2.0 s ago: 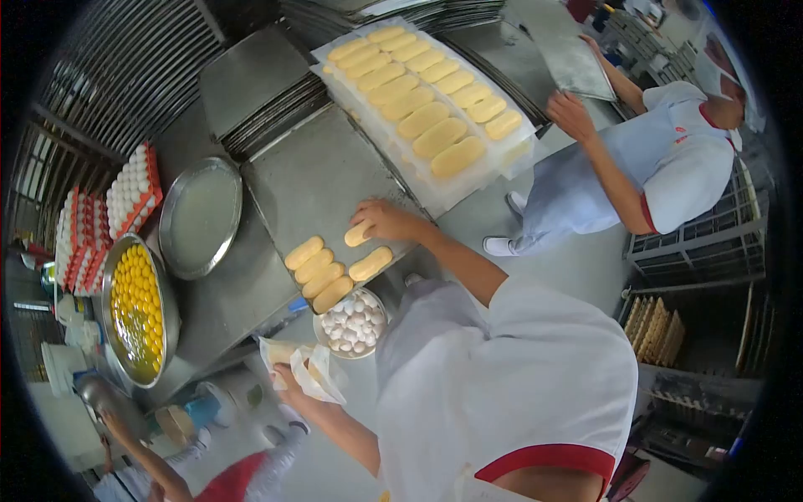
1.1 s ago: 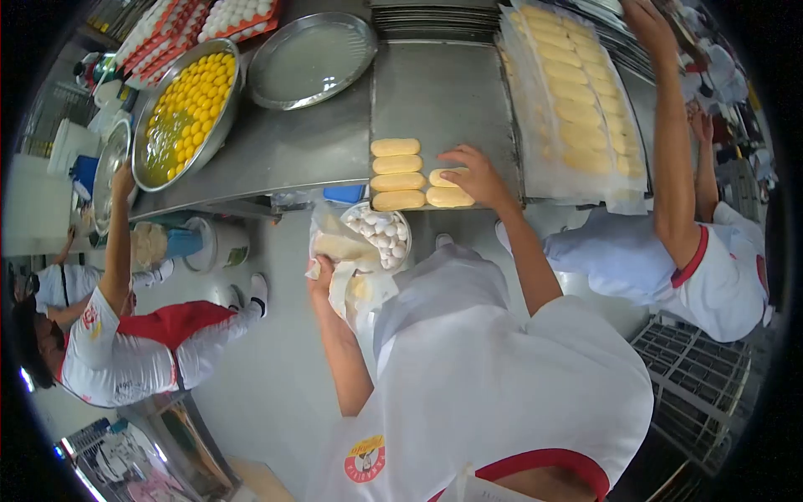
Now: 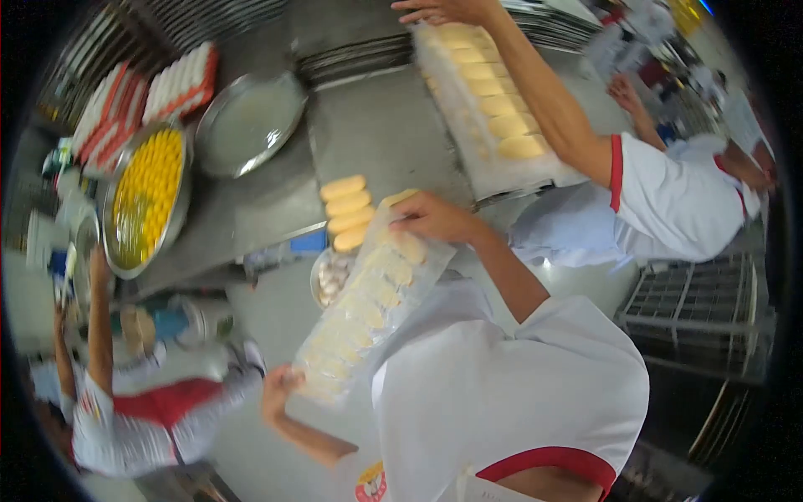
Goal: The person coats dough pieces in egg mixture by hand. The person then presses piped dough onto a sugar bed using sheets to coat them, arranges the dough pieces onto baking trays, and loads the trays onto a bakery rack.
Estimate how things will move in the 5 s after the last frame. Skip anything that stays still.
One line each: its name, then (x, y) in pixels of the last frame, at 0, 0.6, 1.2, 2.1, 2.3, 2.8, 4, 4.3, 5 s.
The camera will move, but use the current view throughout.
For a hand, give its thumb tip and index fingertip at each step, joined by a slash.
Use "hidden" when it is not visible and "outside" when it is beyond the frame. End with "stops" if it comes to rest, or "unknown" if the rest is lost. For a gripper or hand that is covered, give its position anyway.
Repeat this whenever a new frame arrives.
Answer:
used parchment strip with dough marks: (370, 299) (451, 196) (601, 104) (554, 105) (547, 103) hidden hidden hidden hidden
parchment strip for piped dough: (492, 94) (492, 94) (492, 94) (492, 94) (492, 94) (485, 82) (424, 93) (405, 114) (385, 151)
oval yellow dough piece: (521, 147) (521, 147) (521, 147) (521, 147) (521, 147) (521, 147) (442, 146) (412, 152) (378, 171)
oval yellow dough piece: (473, 53) (473, 53) (473, 53) (473, 53) (473, 53) (473, 53) hidden hidden (374, 151)
oval yellow dough piece: (464, 41) (464, 41) (464, 41) (464, 41) (464, 41) (464, 41) hidden hidden (382, 138)
oval yellow dough piece: (457, 32) (457, 32) (457, 32) (457, 32) (457, 32) (457, 32) hidden hidden (383, 124)
oval yellow dough piece: (451, 22) (451, 22) (451, 22) (451, 22) (451, 22) (451, 22) hidden hidden (383, 111)
left hand: (299, 378)/(296, 372) (247, 229)/(242, 223) (588, 34)/(588, 34) (567, 40)/(572, 32) (537, 44)/(535, 40) (498, 140)/(494, 150) (415, 140)/(430, 140) (384, 164)/(396, 162) (351, 178)/(362, 175)
right hand: (396, 230)/(391, 228) (554, 152)/(547, 148) (617, 178)/(613, 178) (580, 152)/(581, 155) (570, 150)/(575, 154) (561, 151)/(568, 138) (445, 162)/(434, 130) (432, 157)/(435, 127) (372, 179)/(374, 160)

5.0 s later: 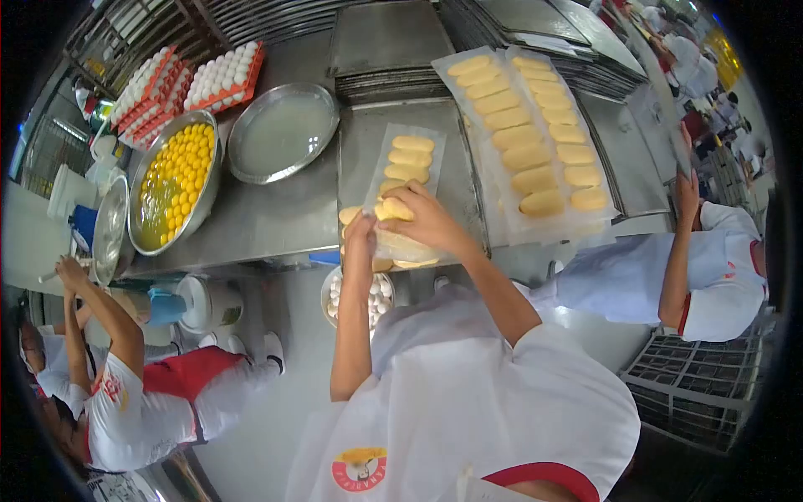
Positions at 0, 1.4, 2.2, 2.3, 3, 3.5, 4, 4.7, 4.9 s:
parchment strip for piped dough: (406, 188) (336, 150) (266, 281) (273, 292) (291, 304) (310, 310) (324, 300) (308, 328) (321, 327)
oval yellow dough piece: hidden hidden hidden hidden hidden (301, 291) (306, 275) (347, 189) (357, 192)
left hand: (367, 213)/(378, 212) (295, 155)/(297, 148) (230, 298)/(236, 284) (241, 307)/(245, 296) (260, 310)/(262, 301) (289, 303)/(293, 299) (289, 305)/(301, 292) (268, 340)/(279, 321) (282, 328)/(291, 320)
right hand: (386, 220)/(391, 200) (411, 220)/(405, 200) (400, 210)/(395, 187) (400, 204)/(393, 185) (371, 223)/(364, 216) (294, 308)/(299, 282) (307, 284)/(300, 274) (348, 195)/(338, 179) (362, 196)/(356, 184)

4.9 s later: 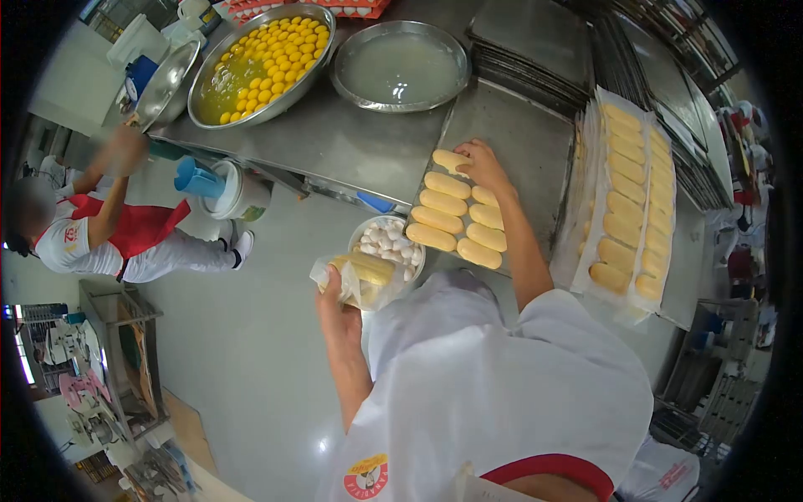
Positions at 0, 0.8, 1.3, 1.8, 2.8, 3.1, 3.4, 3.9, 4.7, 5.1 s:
parchment strip for piped dough: (360, 279) (370, 282) (380, 263) (367, 253) (351, 287) (349, 285) (352, 280) (365, 272) (386, 257) (350, 271)
oval yellow dough piece: hidden (363, 247) (378, 241) (384, 209) (460, 120) (456, 142) (453, 147) stops
oval yellow dough piece: hidden hidden hidden hidden hidden hidden hidden (363, 249) (417, 197) (468, 122)
left hand: (327, 268)/(337, 261) (352, 263)/(354, 261) (349, 255)/(358, 248) (353, 241)/(358, 236) (328, 281)/(338, 266) (327, 271)/(333, 265) (336, 266)/(336, 259) (352, 253)/(350, 247) (360, 254)/(365, 235) (332, 266)/(339, 255)
right hand: (457, 169)/(456, 154) (368, 261)/(365, 248) (392, 231)/(384, 223) (385, 221)/(377, 211) (464, 130)/(464, 112) (464, 150)/(459, 134) (460, 154)/(457, 139) (363, 266)/(361, 240) (430, 184)/(420, 186) (462, 131)/(470, 111)

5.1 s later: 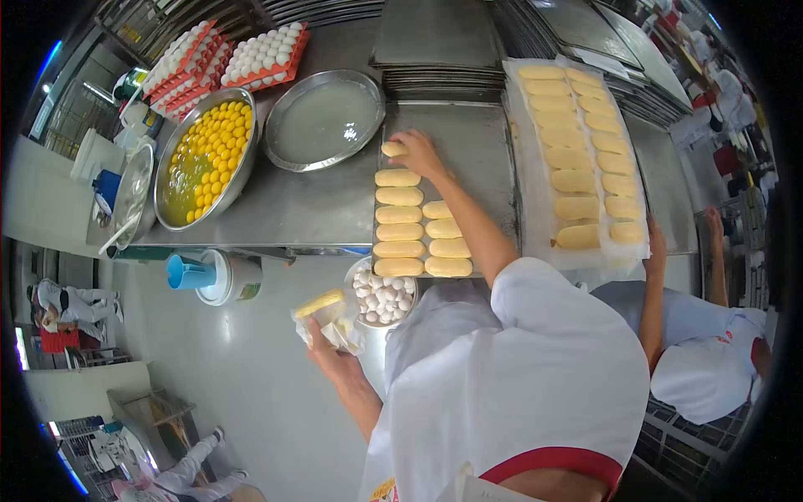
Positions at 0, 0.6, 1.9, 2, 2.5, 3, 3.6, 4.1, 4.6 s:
parchment strip for piped dough: (327, 321) (332, 315) (330, 305) (336, 312) (334, 310) (340, 313) (363, 295) (369, 273) (336, 287)
oval yellow dough piece: hidden hidden (401, 131) (394, 133) (393, 147) stops
oval yellow dough piece: hidden hidden (331, 301) (336, 307) (334, 310) (334, 295) (356, 273) (392, 232) (404, 109)
oval yellow dough piece: hidden hidden (335, 272) (343, 281) (329, 286) hidden hidden (361, 238) (333, 265)
left hand: (309, 322)/(315, 310) (310, 317)/(312, 304) (295, 332)/(302, 311) (299, 338)/(306, 318) (314, 329)/(317, 319) (329, 304)/(320, 297) (343, 282)/(342, 278) (335, 279)/(346, 265) (299, 313)/(314, 291)
right hand: (392, 160)/(393, 138) (366, 195)/(366, 188) (392, 142)/(401, 131) (388, 144)/(395, 126) (395, 150)/(391, 139) (347, 303)/(336, 288) (361, 283)/(353, 265) (397, 220)/(387, 216) (398, 122)/(405, 101)

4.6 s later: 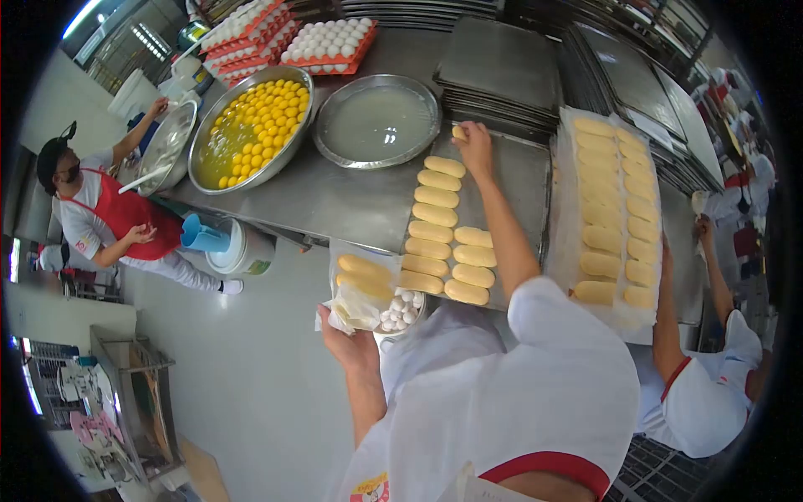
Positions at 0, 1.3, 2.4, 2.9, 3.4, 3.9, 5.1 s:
parchment strip for piped dough: (361, 289) (373, 290) (355, 284) (351, 288) (361, 281) (378, 287) (342, 323)
oval yellow dough piece: (459, 132) (448, 153) stops
oval yellow dough piece: (363, 284) (374, 263) (460, 120) (453, 134) stops
oval yellow dough piece: (364, 267) hidden (365, 252) (363, 257) (370, 253) (381, 249) (454, 123)
left hand: (319, 306)/(339, 287) (355, 283)/(360, 277) (335, 297)/(340, 277) (327, 296)/(334, 284) (347, 280)/(344, 273) (370, 270)/(372, 270) (344, 322)/(333, 318)
right hand: (451, 142)/(462, 124) (384, 273)/(369, 258) (454, 130)/(460, 115) (458, 141)/(461, 131) (450, 151)/(452, 140) (382, 264)/(372, 245) (445, 125)/(448, 112)

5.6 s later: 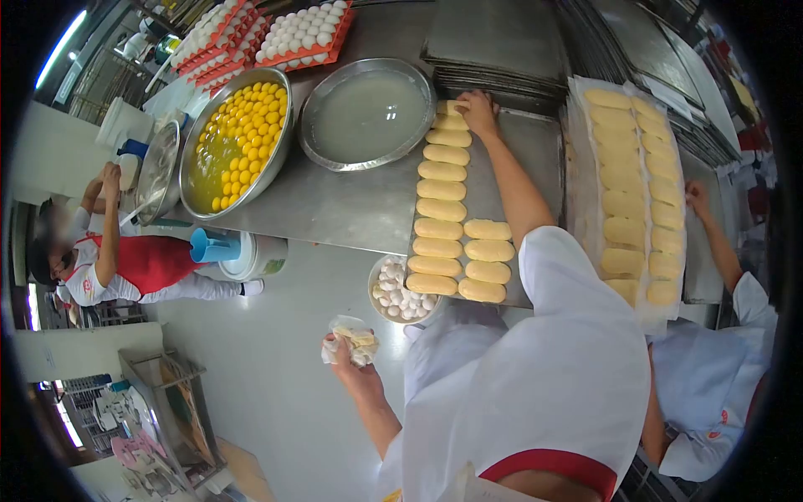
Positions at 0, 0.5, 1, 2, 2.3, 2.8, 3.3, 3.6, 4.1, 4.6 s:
parchment strip for piped dough: (350, 343) (384, 307) (624, 323) (689, 251) (678, 245) (668, 236) hidden hidden hidden hidden
oval yellow dough piece: (452, 108) (509, 125) hidden hidden hidden hidden hidden hidden hidden hidden
left hand: (343, 341)/(338, 331) (347, 310)/(353, 289) (531, 322)/(529, 274) (698, 174)/(703, 162) (691, 171)/(695, 162) (676, 176)/(673, 171) (732, 226)/(730, 218) (710, 217)/(723, 207) (178, 497)/(171, 499) outside
right hand: (456, 107)/(459, 99) (389, 306)/(379, 290) (684, 346)/(699, 320) (676, 323)/(672, 319) (666, 310)/(663, 306) (661, 282)/(661, 279) (662, 292)/(664, 292) (633, 321)/(629, 324) (372, 332)/(368, 321) (109, 457)/(98, 451)

